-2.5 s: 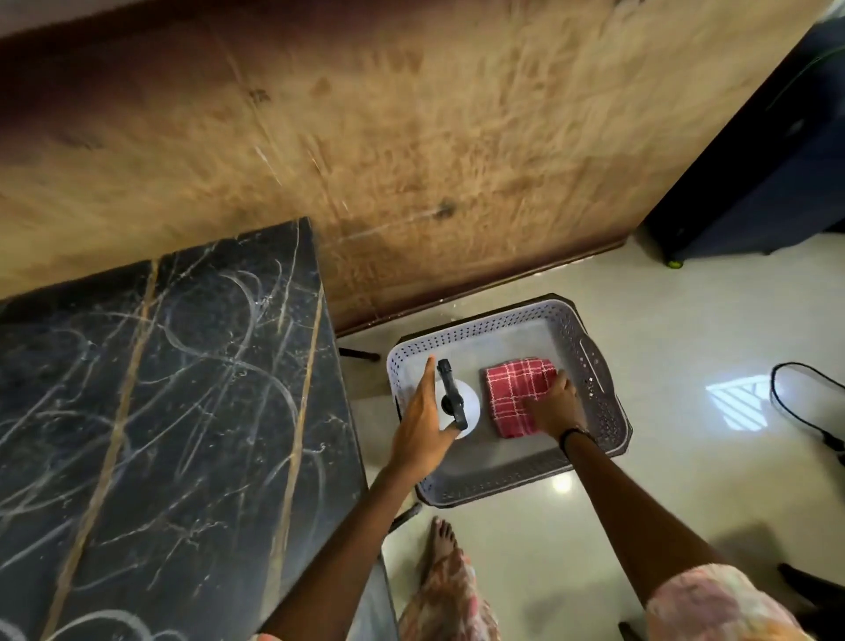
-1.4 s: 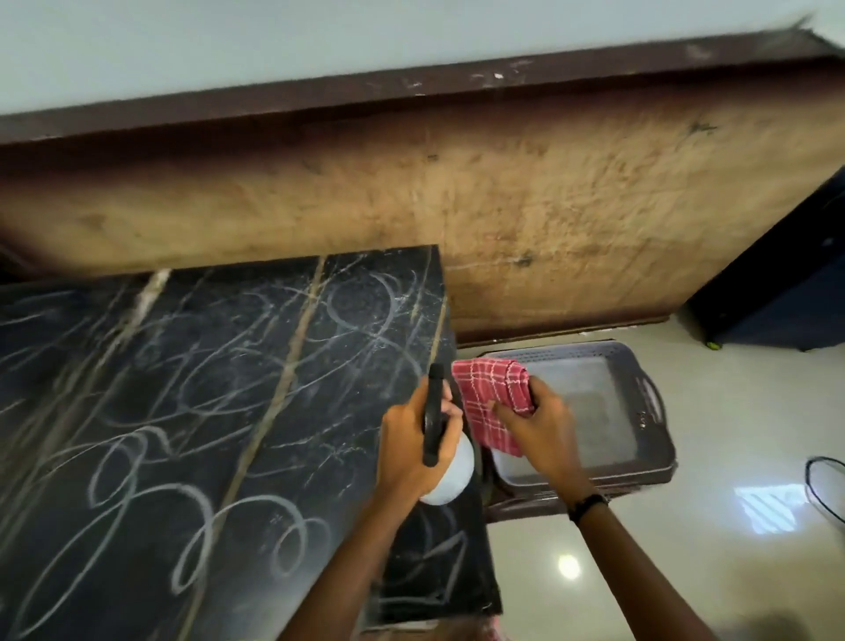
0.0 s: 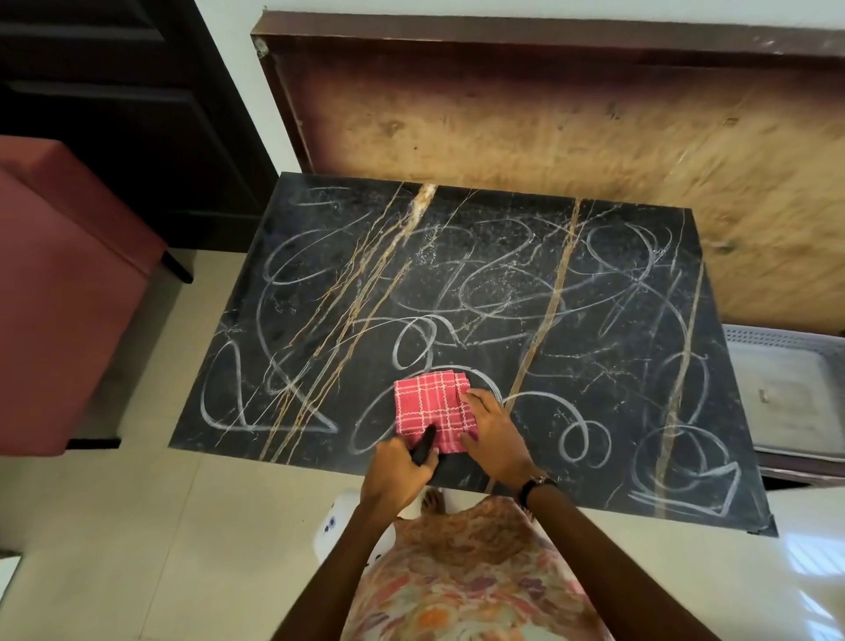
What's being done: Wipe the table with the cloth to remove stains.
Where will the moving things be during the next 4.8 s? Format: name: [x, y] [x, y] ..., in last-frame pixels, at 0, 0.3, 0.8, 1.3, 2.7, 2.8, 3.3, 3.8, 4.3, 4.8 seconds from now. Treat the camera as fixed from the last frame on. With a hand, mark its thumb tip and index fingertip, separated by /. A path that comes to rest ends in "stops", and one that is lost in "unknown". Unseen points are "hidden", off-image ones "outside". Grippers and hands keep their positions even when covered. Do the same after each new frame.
white spray bottle with black trigger: [370, 505] [374, 493] [356, 492] [361, 507] [317, 488] [286, 491] [124, 461] [69, 453] [46, 458] [55, 455]
red checkered cloth: [436, 410] [435, 410] [435, 411] [436, 411] [424, 413] [408, 410] [262, 415] [260, 401] [259, 414] [238, 439]
left hand: [438, 446]/[424, 442] [444, 434]/[425, 423] [428, 431]/[407, 433] [452, 461]/[428, 442] [360, 421]/[353, 427] [320, 416]/[317, 423] [139, 389]/[151, 403] [101, 382]/[90, 380] [81, 382]/[73, 384] [84, 380]/[85, 388]
right hand: [462, 428]/[463, 388] [460, 428]/[463, 388] [459, 428]/[463, 387] [461, 432]/[463, 389] [427, 409]/[432, 386] [407, 405]/[409, 381] [243, 466]/[249, 442] [238, 418]/[240, 389] [240, 432]/[237, 402] [217, 461]/[216, 429]

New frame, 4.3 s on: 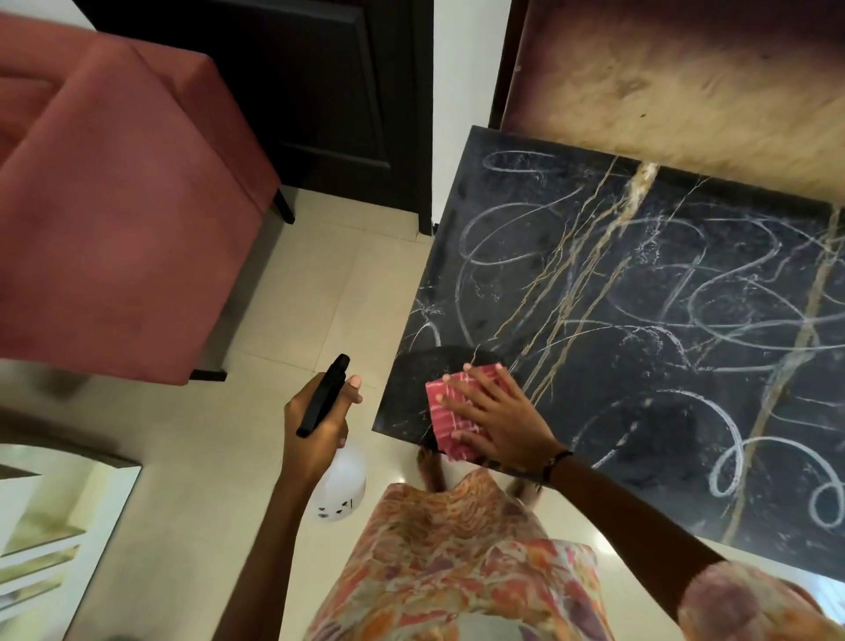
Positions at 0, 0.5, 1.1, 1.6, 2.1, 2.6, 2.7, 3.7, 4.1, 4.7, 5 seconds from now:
white spray bottle with black trigger: [334, 457] [332, 451] [387, 397] [417, 365] [420, 375] [424, 359] [431, 348] [453, 280] [460, 264] [464, 246] [463, 246]
red checkered cloth: [466, 411] [443, 433] [452, 405] [452, 315] [503, 298] [505, 336] [527, 309] [480, 211] [531, 226] [527, 198] [506, 148]
left hand: [356, 375]/[362, 380] [356, 371]/[360, 382] [418, 334]/[411, 348] [450, 318]/[446, 322] [442, 347]/[443, 328] [433, 333]/[445, 324] [441, 323]/[454, 309] [468, 254]/[482, 232] [478, 237]/[491, 216] [484, 220]/[494, 202] [481, 222]/[490, 202]
right hand: [455, 430]/[443, 395] [432, 458]/[421, 420] [438, 429]/[429, 391] [433, 327]/[434, 304] [486, 302]/[488, 276] [497, 352]/[484, 320] [517, 320]/[508, 291] [466, 220]/[461, 199] [519, 235]/[513, 214] [515, 207]/[509, 184] [491, 149]/[496, 130]

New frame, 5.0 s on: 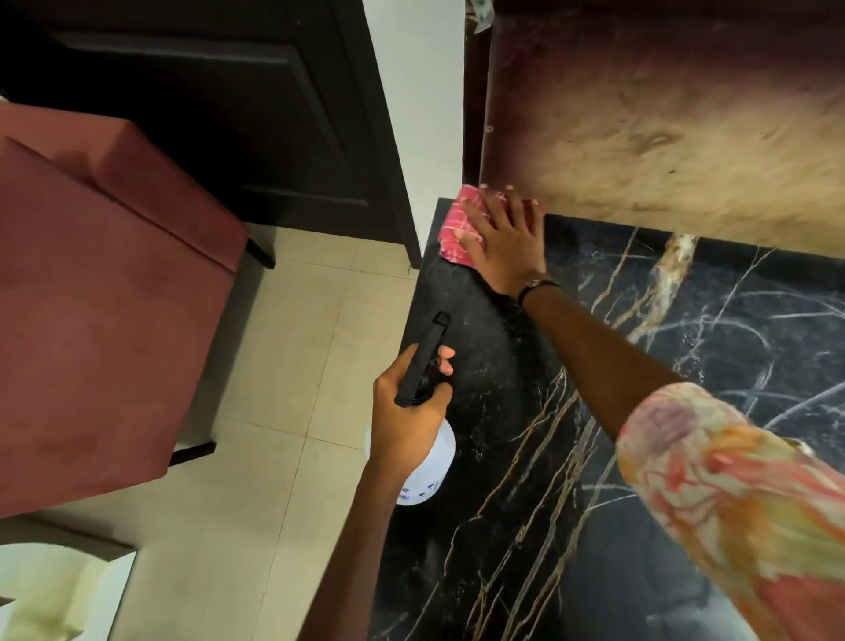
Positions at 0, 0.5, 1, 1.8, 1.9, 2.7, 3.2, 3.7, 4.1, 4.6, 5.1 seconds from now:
white spray bottle with black trigger: [416, 434] [417, 438] [437, 426] [566, 442] [571, 447] [587, 514] [596, 609] outside outside outside outside
red checkered cloth: [483, 229] [545, 278] [519, 321] [685, 321] [742, 297] [738, 319] [748, 437] [660, 501] [642, 413] [689, 538] outside
left hand: [442, 384]/[451, 362] [446, 387]/[458, 364] [472, 379]/[489, 361] [590, 391]/[611, 370] [596, 396]/[614, 374] [609, 456]/[637, 437] [618, 530]/[641, 510] [623, 608]/[650, 595] outside/[608, 632] outside outside
right hand: [463, 235]/[469, 203] [528, 289]/[525, 253] [505, 339]/[497, 299] [668, 336]/[658, 294] [726, 304]/[716, 265] [719, 322]/[712, 284] [727, 455]/[710, 405] [646, 529]/[620, 477] [621, 425]/[614, 378] [673, 555]/[653, 493] outside/[575, 634]

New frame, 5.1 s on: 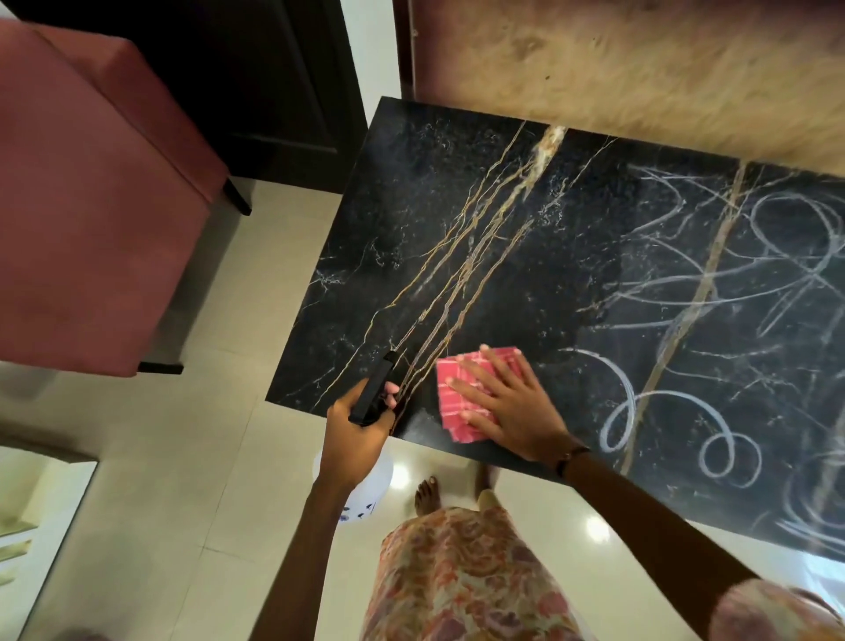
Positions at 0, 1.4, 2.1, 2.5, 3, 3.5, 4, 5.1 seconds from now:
white spray bottle with black trigger: [359, 456] [385, 525] [497, 494] [544, 492] [573, 481] [587, 443] [571, 371] [580, 249]
red checkered cloth: [478, 393] [525, 452] [613, 471] [612, 413] [687, 403] [682, 399] [608, 327] [692, 210]
left hand: [391, 407]/[400, 391] [418, 475]/[431, 460] [524, 446]/[543, 431] [572, 443]/[593, 433] [600, 434]/[617, 420] [614, 401]/[639, 391] [605, 335]/[621, 330] [619, 221]/[636, 213]
right hand: [467, 413]/[455, 376] [509, 471]/[501, 430] [603, 495]/[587, 453] [595, 428]/[588, 389] [672, 414]/[660, 378] [677, 415]/[657, 378] [598, 338]/[582, 315] [680, 205]/[670, 187]

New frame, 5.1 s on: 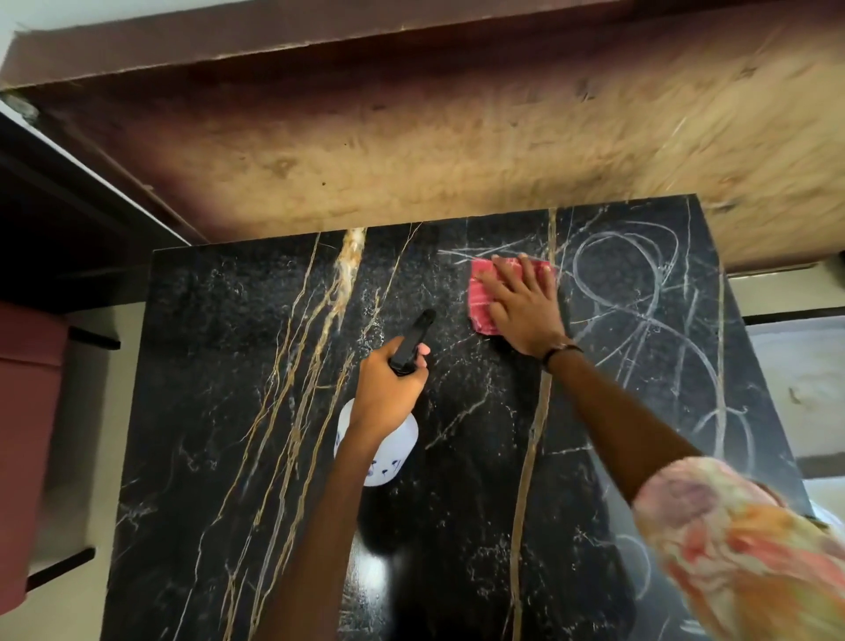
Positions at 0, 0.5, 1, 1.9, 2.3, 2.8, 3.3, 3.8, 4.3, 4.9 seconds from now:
white spray bottle with black trigger: [384, 416] [377, 377] [374, 360] [455, 357] [502, 349] [546, 340] [580, 343] [592, 387] [600, 464] [586, 513]
red checkered cloth: [508, 295] [505, 288] [429, 282] [580, 252] [539, 259] [606, 224] [682, 216] [704, 283] [697, 353] [617, 366]
left hand: [420, 362]/[432, 352] [409, 324]/[421, 312] [407, 314]/[414, 310] [483, 308]/[497, 298] [530, 299]/[538, 297] [574, 288]/[585, 283] [603, 296]/[622, 286] [609, 336]/[632, 325] [618, 404]/[640, 396] [607, 444]/[621, 437]
right hand: [492, 299]/[483, 270] [492, 301]/[481, 272] [419, 303]/[411, 285] [564, 267]/[552, 237] [529, 279]/[512, 256] [586, 232]/[573, 208] [662, 223]/[653, 196] [693, 300]/[675, 266] [688, 379]/[665, 342] [611, 395]/[583, 363]

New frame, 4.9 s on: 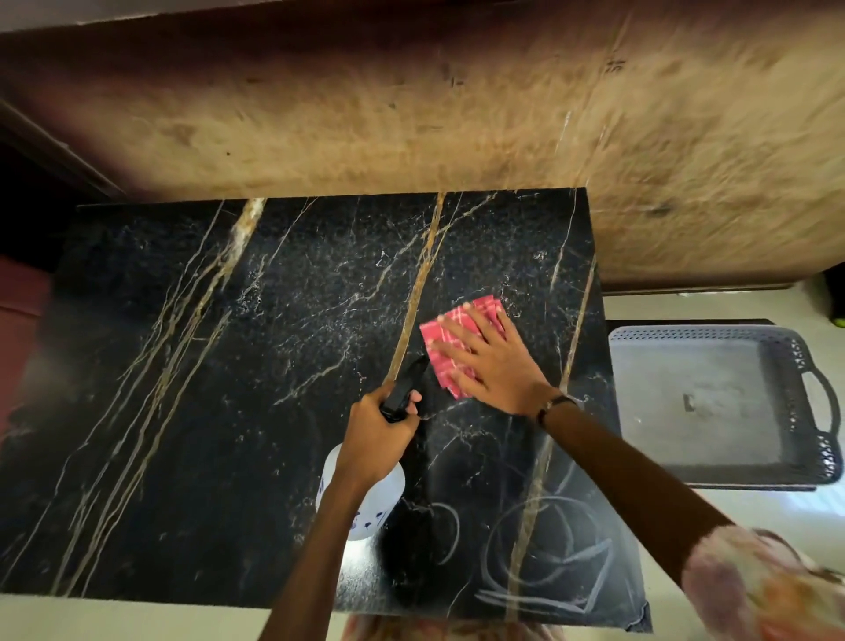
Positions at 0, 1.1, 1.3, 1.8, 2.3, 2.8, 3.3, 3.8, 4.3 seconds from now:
white spray bottle with black trigger: [370, 465] [385, 502] [400, 518] [408, 547] [390, 585] outside outside outside outside
red checkered cloth: [466, 344] [489, 340] [470, 414] [535, 364] [586, 425] [596, 566] [487, 565] [483, 439] [487, 547]
left hand: [411, 407]/[423, 401] [425, 436]/[435, 426] [443, 452]/[450, 450] [447, 480]/[461, 473] [434, 518]/[446, 512] [420, 581]/[433, 585] [395, 621]/[409, 623] [369, 616]/[375, 622] [357, 601]/[368, 595]
right hand: [453, 370]/[438, 339] [456, 351]/[455, 318] [457, 443]/[444, 412] [506, 377]/[504, 342] [558, 442]/[557, 398] [576, 590]/[563, 538] [467, 602]/[457, 548] [455, 456]/[453, 409] [481, 589]/[460, 541]

